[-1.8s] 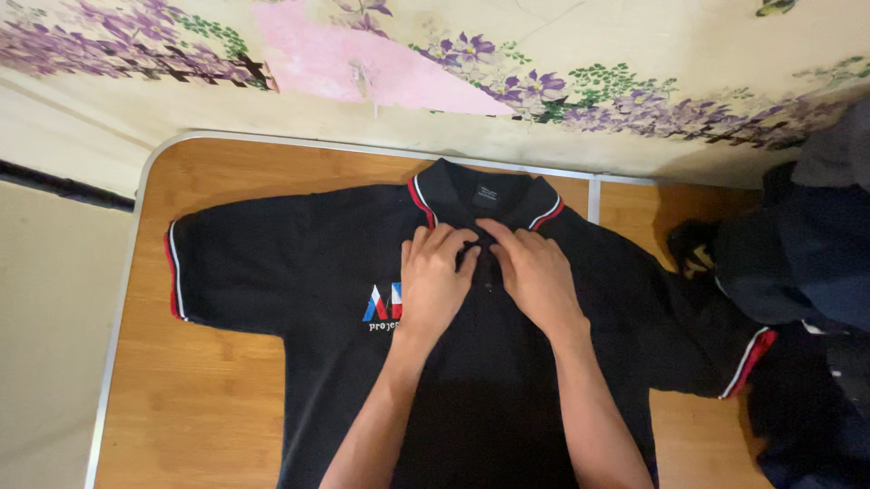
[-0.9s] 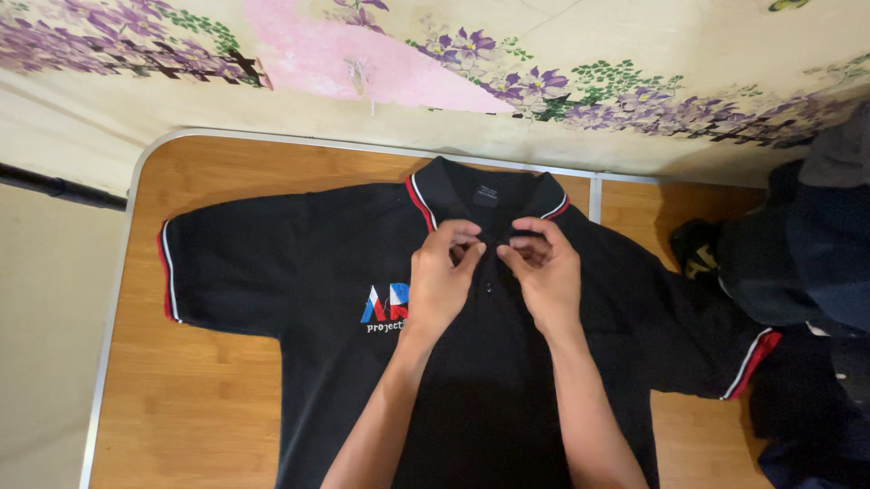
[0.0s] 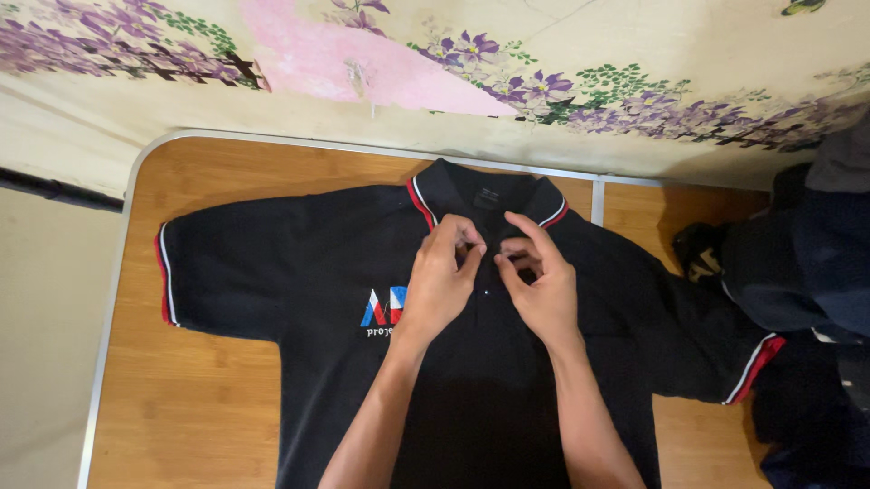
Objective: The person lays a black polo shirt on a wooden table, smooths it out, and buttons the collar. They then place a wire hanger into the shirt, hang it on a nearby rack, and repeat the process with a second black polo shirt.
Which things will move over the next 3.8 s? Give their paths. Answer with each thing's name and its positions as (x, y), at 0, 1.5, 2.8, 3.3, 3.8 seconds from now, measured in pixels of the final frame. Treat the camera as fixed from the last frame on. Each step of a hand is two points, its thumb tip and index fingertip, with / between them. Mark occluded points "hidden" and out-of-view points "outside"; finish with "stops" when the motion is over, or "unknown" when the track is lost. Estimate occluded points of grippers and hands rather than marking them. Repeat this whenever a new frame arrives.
black polo shirt with chest logo: (469, 378) (465, 375) (418, 406) stops
left hand: (482, 245)/(472, 238) (467, 240)/(478, 222) (206, 403)/(152, 351) unknown
right hand: (498, 259)/(508, 216) (505, 244)/(493, 228) (378, 334)/(365, 290) outside unknown

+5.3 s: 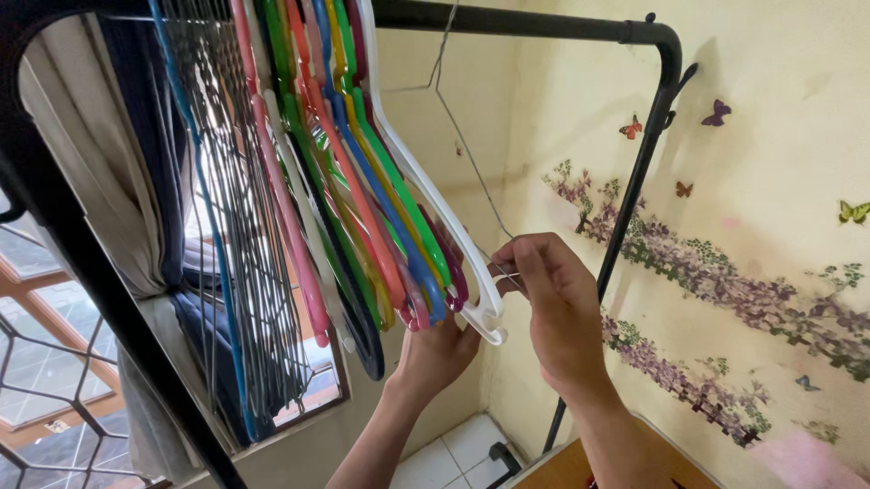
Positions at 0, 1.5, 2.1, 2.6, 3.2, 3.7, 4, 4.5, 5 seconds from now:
thin wire hanger: (438, 156) outside outside outside outside outside outside outside outside
left hand: (479, 320)/(471, 296) outside outside outside outside outside outside outside outside
right hand: (524, 246)/(501, 256) outside outside outside outside outside outside outside outside

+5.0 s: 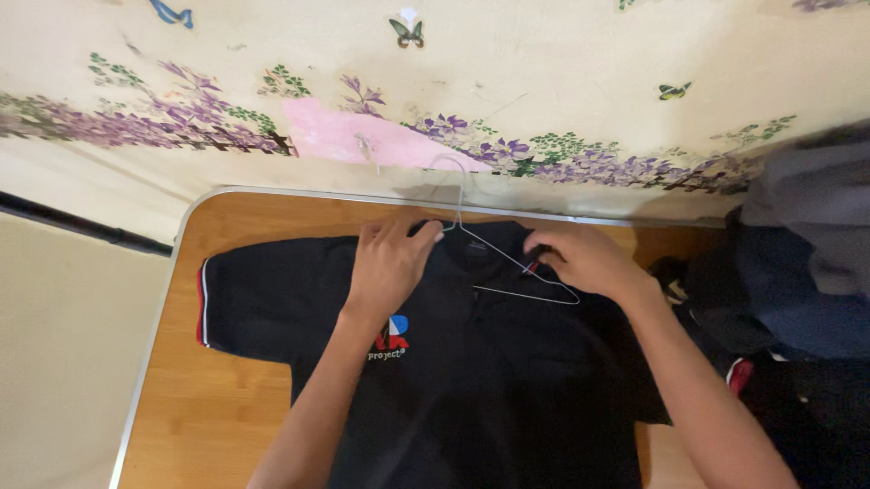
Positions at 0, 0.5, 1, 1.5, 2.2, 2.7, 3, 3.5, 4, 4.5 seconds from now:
thin wire hanger: (457, 253) (439, 244) (451, 246) (477, 247) (488, 250) stops
left hand: (437, 238)/(435, 228) (404, 240)/(418, 214) (426, 236)/(431, 224) (442, 239)/(437, 225) (453, 288)/(455, 270) (461, 281)/(456, 279) (464, 278)/(454, 276) (470, 282)/(464, 281) (473, 281)/(460, 272) (472, 282)/(458, 277)
right hand: (542, 261)/(529, 249) (581, 282)/(579, 273) (558, 251)/(550, 244) (491, 235)/(488, 227) (492, 288)/(478, 268) (480, 285)/(492, 278) (495, 286)/(507, 277) (503, 292)/(497, 285) (496, 297)/(493, 285) (490, 297)/(488, 285)

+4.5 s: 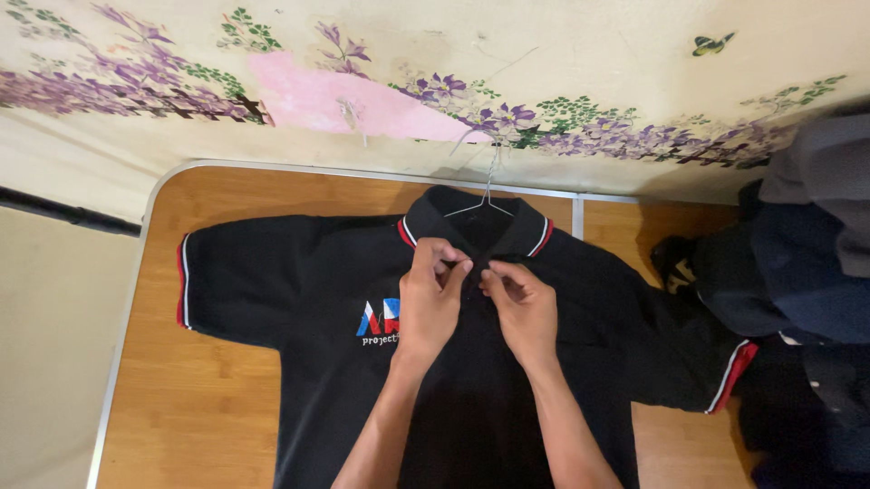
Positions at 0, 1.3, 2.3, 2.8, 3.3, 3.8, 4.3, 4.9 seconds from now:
left hand: (467, 259)/(453, 254) (479, 267)/(457, 264) (471, 266)/(457, 265) (473, 264)/(456, 255) (466, 261)/(450, 263) (471, 263)/(463, 257) (464, 261)/(459, 254) (426, 235)/(396, 207)
right hand: (486, 275)/(484, 263) (483, 274)/(485, 265) (479, 276)/(479, 268) (481, 271)/(484, 266) (480, 269)/(480, 266) (487, 263)/(481, 266) (487, 262)/(488, 252) (540, 250)/(560, 227)

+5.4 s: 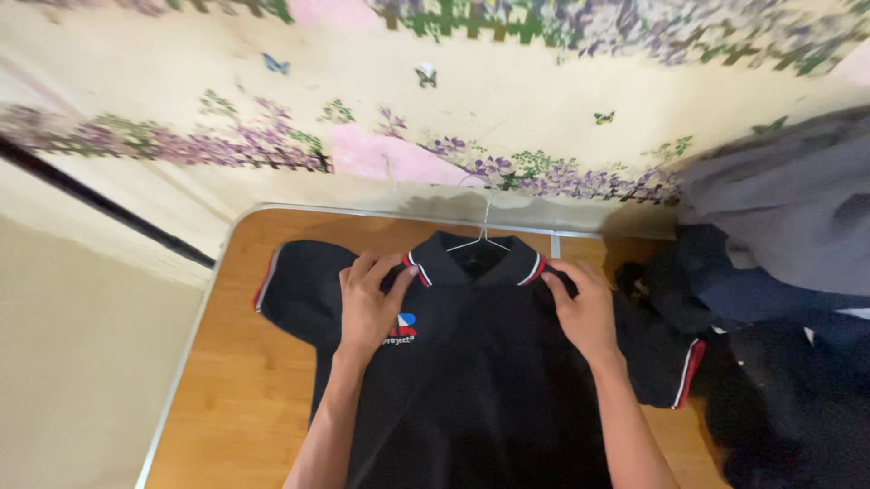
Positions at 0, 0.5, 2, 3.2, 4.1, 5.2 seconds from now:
black polo shirt with chest logo: (469, 397) (463, 460) outside outside outside outside
thin wire hanger: (481, 258) (460, 297) (449, 339) (53, 217) hidden hidden
left hand: (416, 273)/(405, 258) (388, 306)/(368, 281) (367, 355)/(364, 342) outside unknown
right hand: (548, 276)/(552, 263) (557, 309)/(560, 281) (561, 325)/(560, 311) (369, 220)/(361, 180) unknown

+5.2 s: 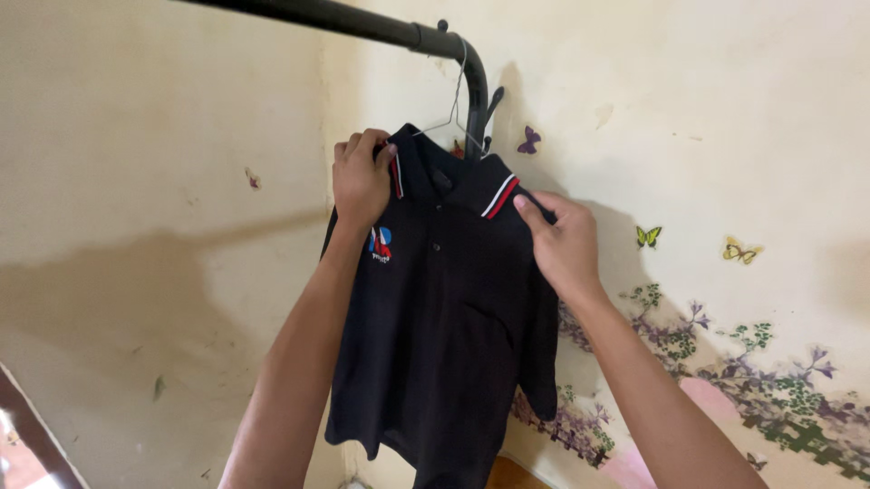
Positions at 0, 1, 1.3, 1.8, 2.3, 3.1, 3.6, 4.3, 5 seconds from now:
black polo shirt with chest logo: (438, 310) (448, 323) (441, 321) (434, 334) (437, 340) (450, 334) (443, 328) (471, 343) (471, 343)
left hand: (391, 146)/(388, 140) (452, 452)/(413, 422) outside/(424, 480) outside outside outside outside outside outside
right hand: (518, 198)/(518, 196) (495, 413)/(523, 391) (476, 472)/(483, 465) outside outside outside outside/(503, 485) outside outside

